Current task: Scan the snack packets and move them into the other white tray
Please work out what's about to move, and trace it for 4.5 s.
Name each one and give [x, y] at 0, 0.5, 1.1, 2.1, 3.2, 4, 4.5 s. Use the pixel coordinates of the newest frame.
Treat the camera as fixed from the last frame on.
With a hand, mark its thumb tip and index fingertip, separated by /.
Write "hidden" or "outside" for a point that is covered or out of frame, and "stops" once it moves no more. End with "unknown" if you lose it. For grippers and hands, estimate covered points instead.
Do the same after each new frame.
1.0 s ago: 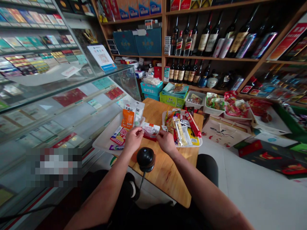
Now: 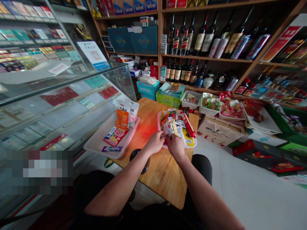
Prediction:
long purple candy packet: [112, 149] [112, 149] [112, 149] [108, 145] [140, 143] [149, 145] [151, 138]
left hand: [165, 138]/[169, 134] [145, 135]/[146, 133] [105, 142]/[106, 142] [101, 143]/[103, 144] [124, 145]/[125, 144] [138, 144]/[139, 145] [139, 135]/[141, 134]
right hand: [169, 138]/[170, 140] [165, 130]/[166, 129] [118, 139]/[119, 138] [115, 146]/[116, 142] [153, 143]/[153, 143] [161, 145]/[159, 147] [164, 144]/[162, 143]

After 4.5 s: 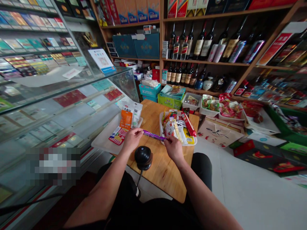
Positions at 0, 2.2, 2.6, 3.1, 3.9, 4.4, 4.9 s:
long purple candy packet: [154, 135] [186, 124] stops
orange snack packet: [126, 119] [126, 119] [126, 119] [126, 118] [131, 121] [145, 128] [147, 133]
left hand: [144, 132]/[145, 132] [140, 185]/[162, 170] unknown
right hand: [166, 140]/[164, 140] [181, 133]/[181, 133] [148, 124]/[147, 123] unknown

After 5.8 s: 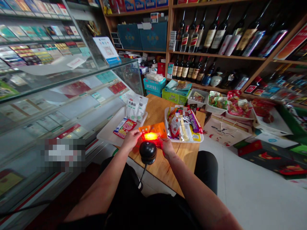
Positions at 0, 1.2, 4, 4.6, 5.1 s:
orange snack packet: [153, 133] [171, 122] [173, 113] stops
left hand: [143, 133]/[143, 135] [163, 112]/[162, 113] [146, 176]/[141, 185] [123, 128]/[121, 127] [123, 131]/[122, 129]
right hand: [157, 137]/[156, 138] [175, 127]/[172, 123] [173, 161]/[173, 163] [142, 125]/[145, 128] unknown

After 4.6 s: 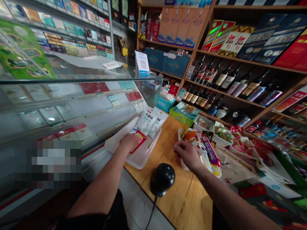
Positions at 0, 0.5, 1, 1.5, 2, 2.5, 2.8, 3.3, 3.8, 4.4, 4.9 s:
slim blue and white candy stick: [134, 131] [136, 135] [139, 139] [161, 139] [172, 149] [172, 153] [172, 156] [173, 162] [176, 160] [204, 152] [197, 152]
left hand: [138, 141]/[135, 139] [135, 144]/[134, 142] [137, 139]/[138, 138] [155, 140]/[154, 135] [165, 145]/[163, 145] [168, 153]/[167, 152] [167, 155]/[168, 155] [167, 160]/[169, 161] [169, 154]/[169, 154] [172, 147]/[171, 146] [170, 146]/[168, 145]

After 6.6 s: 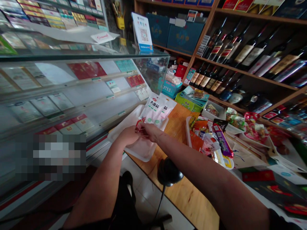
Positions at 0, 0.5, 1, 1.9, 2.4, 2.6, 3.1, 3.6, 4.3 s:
flat red snack packet: [141, 127] [141, 121] [167, 126] [186, 139] [226, 151] [242, 150] [237, 147] [212, 138] [224, 135]
left hand: [142, 134]/[142, 135] [137, 126]/[140, 124] [160, 132]/[159, 130] [177, 143]/[176, 143] [213, 145]/[211, 136] [217, 150]/[212, 141] [216, 156]/[210, 149] [217, 160]/[219, 152] [183, 129]/[178, 125]
right hand: [139, 125]/[138, 129] [149, 122]/[151, 122] [175, 134]/[175, 139] [196, 151]/[194, 156] [239, 166]/[230, 164] [251, 164]/[242, 166] [245, 161]/[236, 157] [213, 152]/[209, 153] [216, 139]/[210, 139]

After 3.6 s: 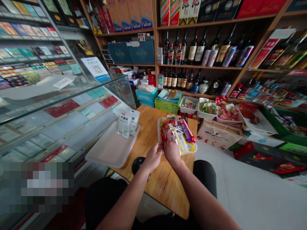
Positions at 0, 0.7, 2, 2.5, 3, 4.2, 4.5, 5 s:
flat red snack packet: [166, 133] [160, 130] [160, 130] [160, 130] [160, 130] [160, 130] [160, 130] hidden
white pouch with black lettering: [124, 123] [124, 123] [125, 130] [127, 124] [142, 122] [147, 131] [148, 132] [151, 127]
left hand: [163, 150]/[165, 143] [133, 134]/[132, 131] [120, 125]/[121, 125] [117, 121]/[117, 122] [130, 143]/[133, 142] [137, 150]/[138, 150] [136, 151]/[137, 151] [135, 139]/[134, 137]
right hand: [166, 144]/[165, 145] [151, 135]/[149, 136] [130, 129]/[129, 127] [132, 127]/[133, 130] [147, 127]/[149, 129] [154, 134]/[153, 137] [155, 136]/[154, 137] [157, 131]/[156, 134]

